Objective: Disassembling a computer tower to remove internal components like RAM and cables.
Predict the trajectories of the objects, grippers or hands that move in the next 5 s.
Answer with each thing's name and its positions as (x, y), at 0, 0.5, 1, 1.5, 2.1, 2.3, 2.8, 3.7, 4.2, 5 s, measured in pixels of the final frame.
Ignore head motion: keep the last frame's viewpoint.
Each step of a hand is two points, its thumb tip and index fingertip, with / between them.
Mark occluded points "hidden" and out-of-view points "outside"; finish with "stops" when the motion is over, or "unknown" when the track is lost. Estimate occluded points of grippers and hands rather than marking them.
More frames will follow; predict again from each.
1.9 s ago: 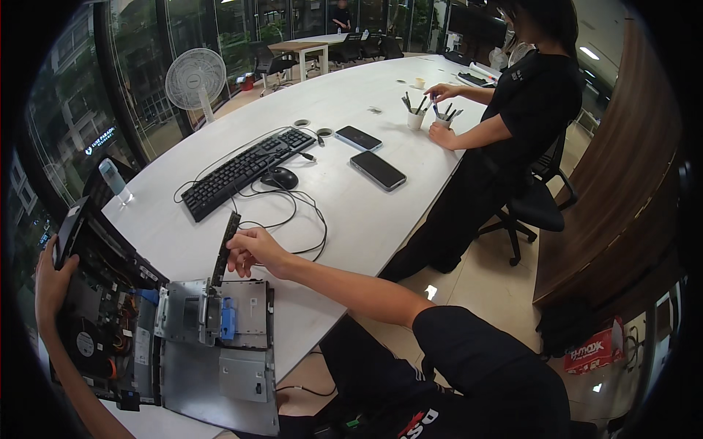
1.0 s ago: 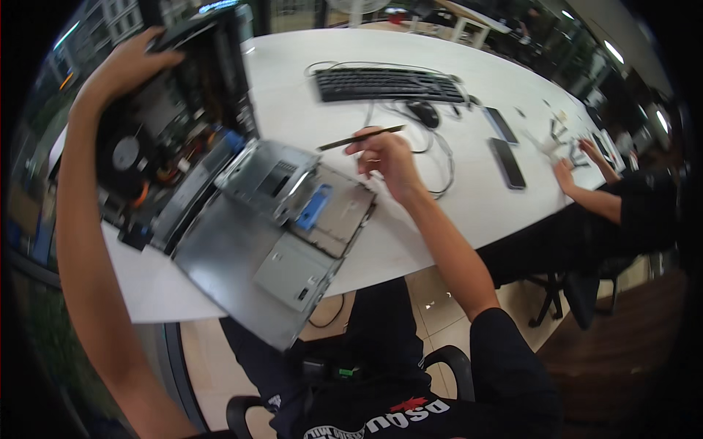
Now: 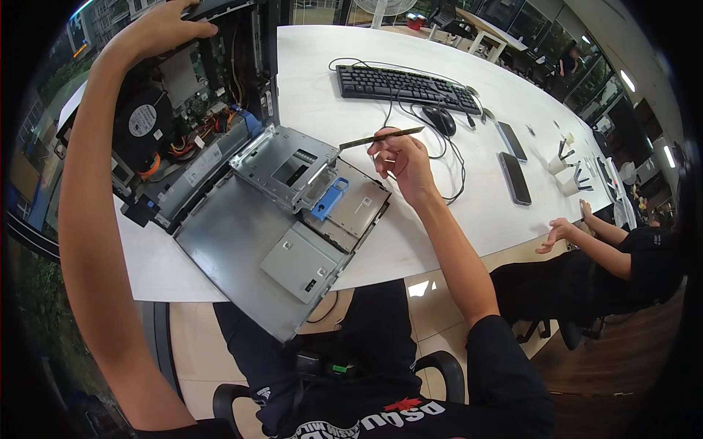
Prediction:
right hand: (390, 139)/(376, 136) (388, 136)/(386, 146) (388, 137)/(388, 148) (387, 134)/(389, 147) (384, 133)/(382, 149) stops

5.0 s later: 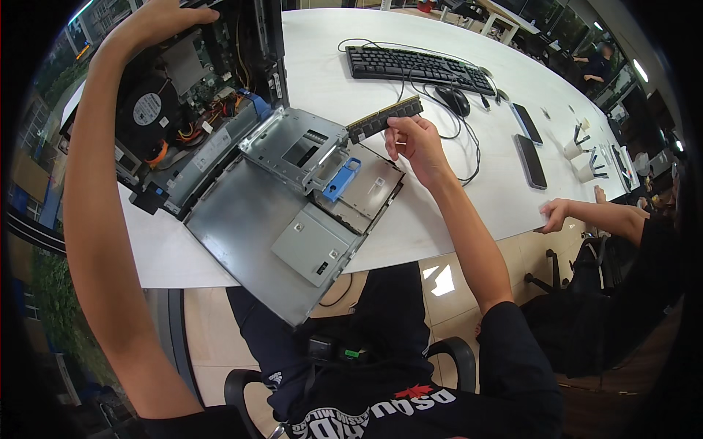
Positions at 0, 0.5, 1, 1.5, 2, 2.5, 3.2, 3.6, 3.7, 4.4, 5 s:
right hand: (391, 120)/(394, 133) (392, 120)/(392, 134) (393, 120)/(396, 135) (391, 120)/(393, 134) (391, 117)/(389, 130) (393, 114)/(386, 118) (393, 116)/(396, 134) (399, 117)/(394, 134) (399, 120)/(393, 133) (398, 119)/(389, 128) (389, 118)/(389, 129)

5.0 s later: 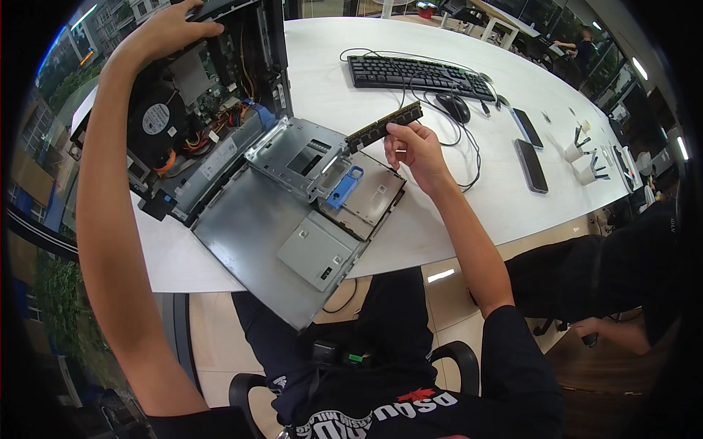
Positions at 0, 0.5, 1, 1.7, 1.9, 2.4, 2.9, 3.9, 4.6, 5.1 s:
RAM stick: (383, 126) (384, 127) (387, 129) (389, 137) (379, 136) (340, 152) (354, 159) (370, 152) (352, 166) (342, 173)
left hand: (210, 33)/(194, 6) (209, 32)/(191, 5) (208, 32)/(191, 5) (215, 34)/(186, 11) (209, 35)/(185, 13) (166, 44)/(162, 20) (171, 42)/(164, 20) (222, 29)/(194, 5) (216, 29)/(191, 5) (218, 28)/(192, 11)
right hand: (391, 126)/(390, 137) (397, 123)/(394, 140) (399, 127)/(393, 139) (404, 135)/(386, 134) (397, 132)/(376, 131) (361, 135)/(348, 137) (378, 129)/(358, 139) (402, 131)/(371, 140) (379, 167)/(362, 164) (365, 180)/(353, 174)

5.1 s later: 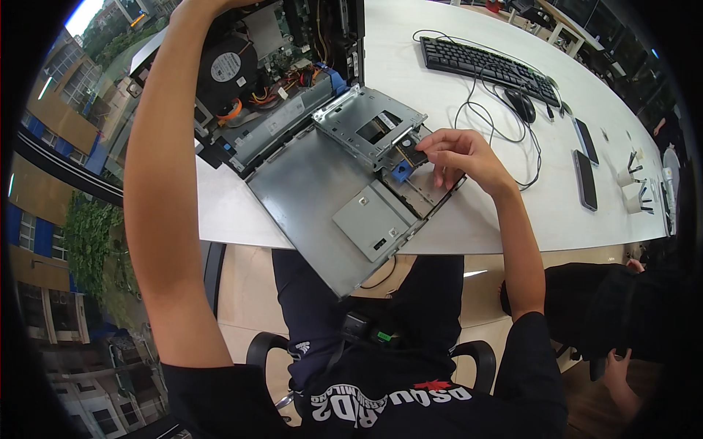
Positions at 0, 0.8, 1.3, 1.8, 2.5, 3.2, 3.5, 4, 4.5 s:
RAM stick: (409, 149) (391, 157) (386, 160) (384, 161) (384, 166) (387, 165) (398, 159) (392, 161) (392, 161)
left hand: outside outside outside outside outside outside outside (286, 94)/(286, 63) (241, 48)/(233, 13)
right hand: (431, 160)/(419, 153) (409, 171)/(401, 157) (402, 171)/(399, 161) (400, 180)/(398, 172) (393, 189)/(396, 173) (391, 186)/(394, 172) (409, 177)/(414, 164) (442, 129)/(441, 135) (443, 123)/(443, 133)

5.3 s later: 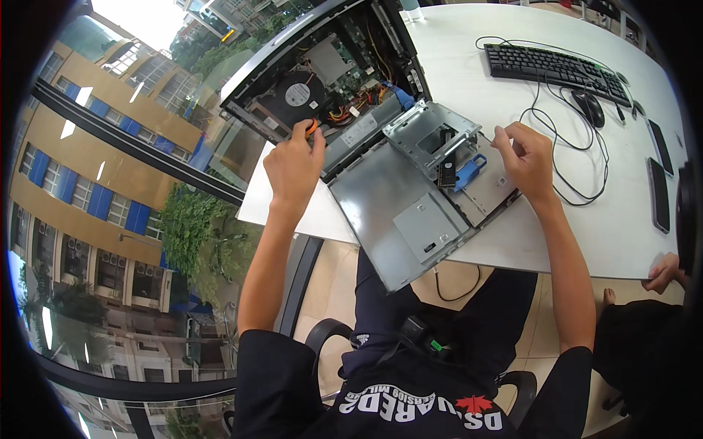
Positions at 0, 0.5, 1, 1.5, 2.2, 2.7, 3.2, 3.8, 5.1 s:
orange SATA cable: (312, 127) (320, 127) (320, 131) (323, 151) (473, 170) (468, 155) (469, 169) (465, 160) (465, 142)
left hand: (318, 132)/(310, 124) (317, 126)/(312, 132) (308, 143)/(311, 145) (300, 160)/(307, 165) (455, 180)/(456, 170) (439, 150)/(452, 137) (456, 171)/(459, 161) (456, 163)/(452, 155) (428, 139)/(450, 126)
right hand: (496, 133)/(500, 143) (497, 131)/(499, 142) (501, 131)/(503, 143) (509, 129)/(509, 141) (506, 165)/(501, 146) (494, 178)/(490, 164) (492, 182)/(484, 170) (500, 176)/(494, 163) (512, 160)/(511, 147)

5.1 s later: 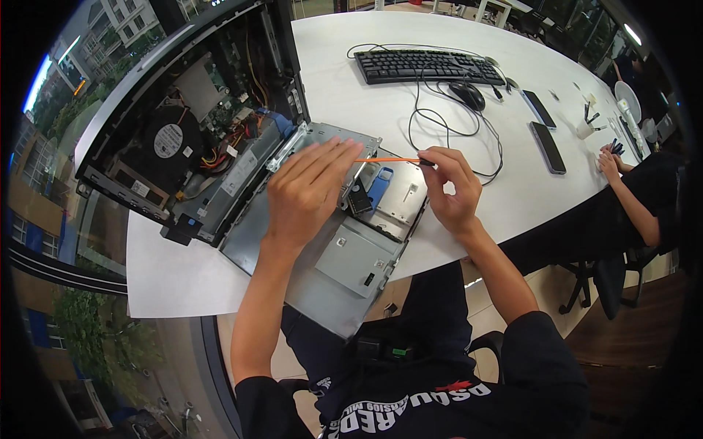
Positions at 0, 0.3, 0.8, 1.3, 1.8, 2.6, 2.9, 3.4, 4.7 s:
left hand: (332, 166)/(358, 147) (335, 170)/(357, 153) (334, 165)/(353, 151) (343, 167)/(348, 158) (341, 161)/(340, 153) (339, 161)/(337, 150) (341, 161)/(338, 154) (340, 166)/(344, 158) (336, 170)/(346, 161)
right hand: (422, 165)/(423, 154) (428, 159)/(431, 147) (435, 156)/(437, 142) (427, 160)/(434, 146) (429, 162)/(432, 149) (411, 170)/(412, 158) (410, 171)/(411, 156) (416, 164)/(416, 155) (423, 160)/(424, 152)

